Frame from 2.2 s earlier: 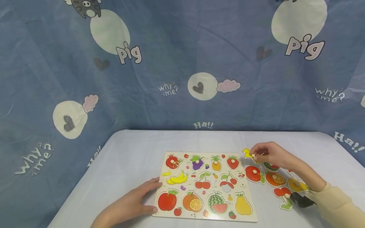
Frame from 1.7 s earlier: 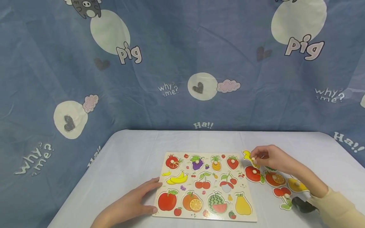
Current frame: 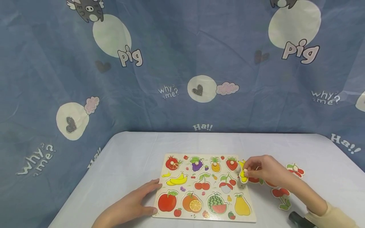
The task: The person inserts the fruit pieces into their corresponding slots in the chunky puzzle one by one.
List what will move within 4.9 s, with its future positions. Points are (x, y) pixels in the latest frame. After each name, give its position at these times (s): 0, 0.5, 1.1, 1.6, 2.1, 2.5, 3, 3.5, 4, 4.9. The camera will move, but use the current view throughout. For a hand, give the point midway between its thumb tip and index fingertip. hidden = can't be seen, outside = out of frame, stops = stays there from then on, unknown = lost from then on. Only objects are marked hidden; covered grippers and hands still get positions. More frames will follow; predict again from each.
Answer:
yellow banana puzzle piece: (244, 172) (240, 173) (233, 174) (226, 173) (218, 171) (213, 171) (205, 172) (197, 173) (188, 172) (179, 176)
right hand: (238, 172) (234, 174) (228, 174) (221, 174) (213, 173) (208, 172) (201, 174) (194, 174) (184, 174) (174, 177)

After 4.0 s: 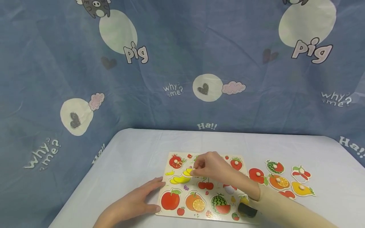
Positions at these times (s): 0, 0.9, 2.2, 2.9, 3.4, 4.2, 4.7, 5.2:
yellow banana puzzle piece: (192, 172) (182, 175) (179, 179) stops
right hand: (188, 173) (178, 176) (174, 180) (175, 179) (175, 179) (176, 177) (177, 173) (185, 172)

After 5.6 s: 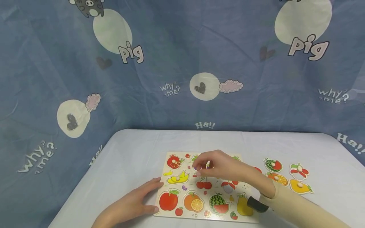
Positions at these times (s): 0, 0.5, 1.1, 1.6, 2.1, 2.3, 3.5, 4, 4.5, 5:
right hand: (189, 171) (200, 171) (216, 174) (231, 181) (245, 184) (249, 185) (276, 195) (279, 198) stops

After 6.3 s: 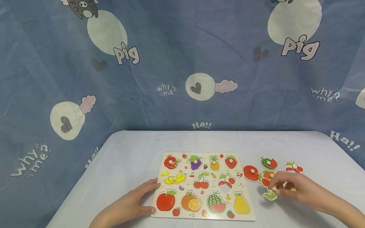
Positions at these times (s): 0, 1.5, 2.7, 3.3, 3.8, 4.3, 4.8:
red cherry puzzle piece: (271, 189) (256, 187) (242, 186) (236, 184) (232, 186) (225, 185) (219, 183)
right hand: (266, 190) (250, 189) (236, 187) (229, 186) (223, 186) (217, 185) (211, 183)

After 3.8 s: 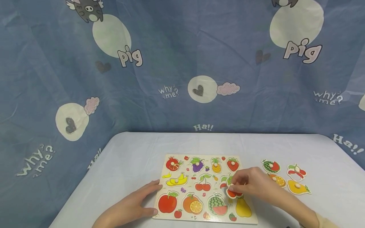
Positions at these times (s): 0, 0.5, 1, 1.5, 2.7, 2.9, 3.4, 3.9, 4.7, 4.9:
red cherry puzzle piece: (234, 188) (227, 187) (221, 185) (214, 183) (205, 181) (204, 181) stops
right hand: (224, 188) (219, 187) (213, 185) (207, 182) (198, 179) (197, 180) (196, 183) (196, 183) (198, 181) (200, 180)

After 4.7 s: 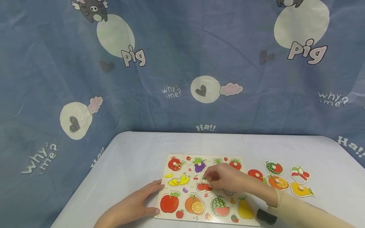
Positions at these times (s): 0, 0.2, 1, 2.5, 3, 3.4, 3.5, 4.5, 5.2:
right hand: (200, 182) (202, 181) (216, 179) (262, 174) (273, 171) (284, 168) (285, 168) (290, 171) (292, 173)

